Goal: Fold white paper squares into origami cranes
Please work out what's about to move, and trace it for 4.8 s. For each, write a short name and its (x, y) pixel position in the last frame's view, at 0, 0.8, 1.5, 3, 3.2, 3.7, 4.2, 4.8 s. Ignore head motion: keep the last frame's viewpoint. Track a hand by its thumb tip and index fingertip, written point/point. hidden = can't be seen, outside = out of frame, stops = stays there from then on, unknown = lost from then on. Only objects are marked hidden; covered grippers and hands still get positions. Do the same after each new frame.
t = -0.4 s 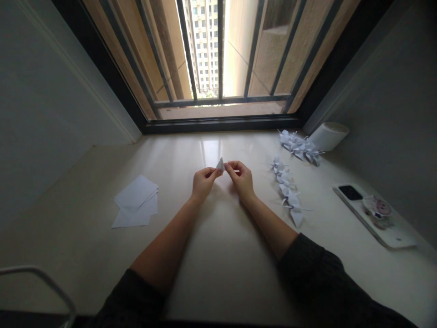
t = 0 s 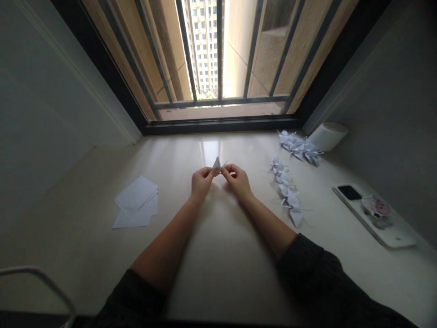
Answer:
right hand: (222, 169)/(222, 172) (225, 168)/(223, 173) (226, 169)/(225, 173) (230, 164)/(226, 172) (229, 165)/(228, 172) (229, 166)/(227, 173) (227, 166)/(226, 174) (225, 168)/(226, 173)

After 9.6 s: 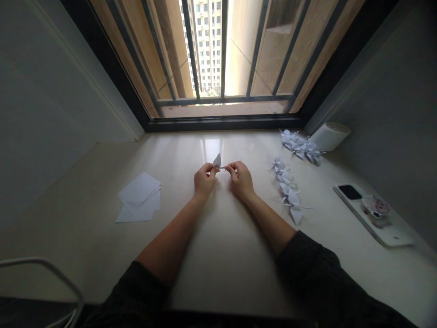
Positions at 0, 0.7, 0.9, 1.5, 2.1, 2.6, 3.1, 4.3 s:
white origami crane: (217, 161) (222, 165) (220, 163) (227, 168) (222, 173) (222, 172) (224, 171) (227, 169)
left hand: (218, 166)/(218, 171) (221, 169)/(222, 173) (222, 168)/(222, 171) (228, 173)/(228, 174) (218, 168)/(219, 165) (218, 168)/(218, 169) (220, 170)/(220, 165) (214, 167)/(215, 166)
right hand: (227, 166)/(226, 171) (231, 169)/(231, 170) (233, 164)/(231, 165) (228, 173)/(227, 169) (225, 177)/(222, 177) (222, 180)/(222, 181) (222, 177)/(222, 180) (224, 173)/(224, 175)

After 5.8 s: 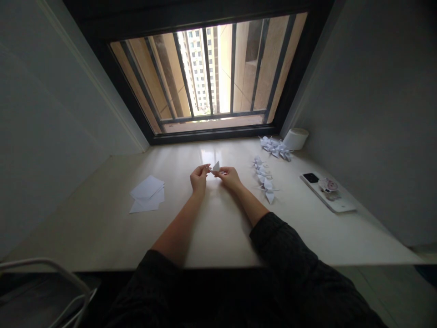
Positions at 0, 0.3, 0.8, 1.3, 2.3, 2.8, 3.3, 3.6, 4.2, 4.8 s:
left hand: (208, 166)/(210, 165) (209, 167)/(211, 167) (211, 167)/(211, 165) (216, 169)/(215, 167) (213, 167)/(214, 174) (213, 168)/(215, 176) (213, 167)/(214, 177) (209, 164)/(213, 175) stops
right hand: (213, 171)/(214, 175) (217, 166)/(214, 172) (216, 169)/(214, 170) (216, 168)/(215, 167) (216, 166)/(215, 170) (217, 165)/(217, 172) (217, 166)/(217, 174) (219, 165)/(217, 173) stops

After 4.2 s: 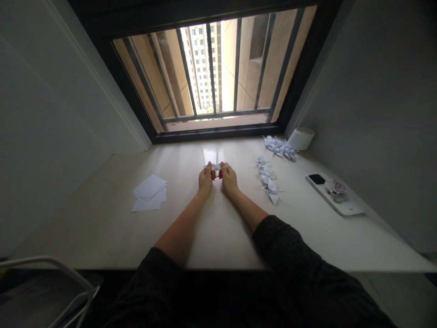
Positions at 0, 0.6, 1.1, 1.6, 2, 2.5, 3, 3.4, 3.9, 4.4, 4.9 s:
white origami crane: (216, 167) (216, 166) (223, 166) (223, 170) (221, 168) (223, 170) (224, 171) (223, 170) (222, 169) stops
left hand: (209, 162)/(213, 174) (209, 163)/(212, 175) (226, 174)/(223, 169) (222, 173)/(219, 168) (221, 172)/(217, 168) (222, 175)/(221, 167) (222, 174)/(222, 169) (220, 173)/(221, 168) (218, 171)/(220, 165) stops
right hand: (223, 163)/(220, 172) (223, 163)/(220, 171) (230, 158)/(228, 168) (225, 164)/(228, 175) (224, 169)/(222, 160) (224, 170)/(220, 166) (225, 169)/(219, 166) (227, 170)/(223, 170) (225, 169)/(223, 172) (219, 167)/(218, 177) (219, 168)/(219, 175)

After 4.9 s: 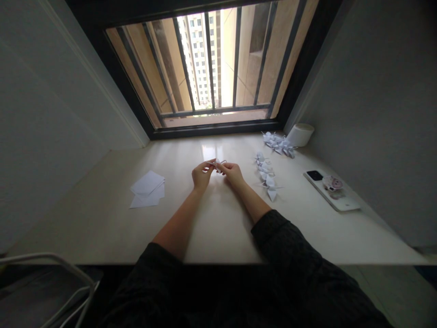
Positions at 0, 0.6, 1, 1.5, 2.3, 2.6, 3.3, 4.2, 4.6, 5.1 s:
white origami crane: (218, 165) (216, 165) (215, 164) (215, 165) (216, 166) (216, 166) (253, 153) (251, 161) stops
left hand: (215, 165)/(215, 160) (211, 167)/(213, 160) (211, 167)/(214, 161) (212, 167)/(213, 160) (215, 167)/(215, 161) (216, 167)/(216, 162) (221, 173)/(220, 168) (221, 173)/(220, 169) (218, 168)/(220, 168) (205, 167)/(204, 167)
right hand: (217, 164)/(217, 172) (212, 171)/(219, 176) (212, 171)/(217, 175) (214, 173)/(213, 173) (224, 161)/(223, 161) (224, 164)/(225, 164) (260, 151)/(263, 151) (258, 152)/(260, 150) (232, 173)/(230, 174) (224, 186)/(221, 185)

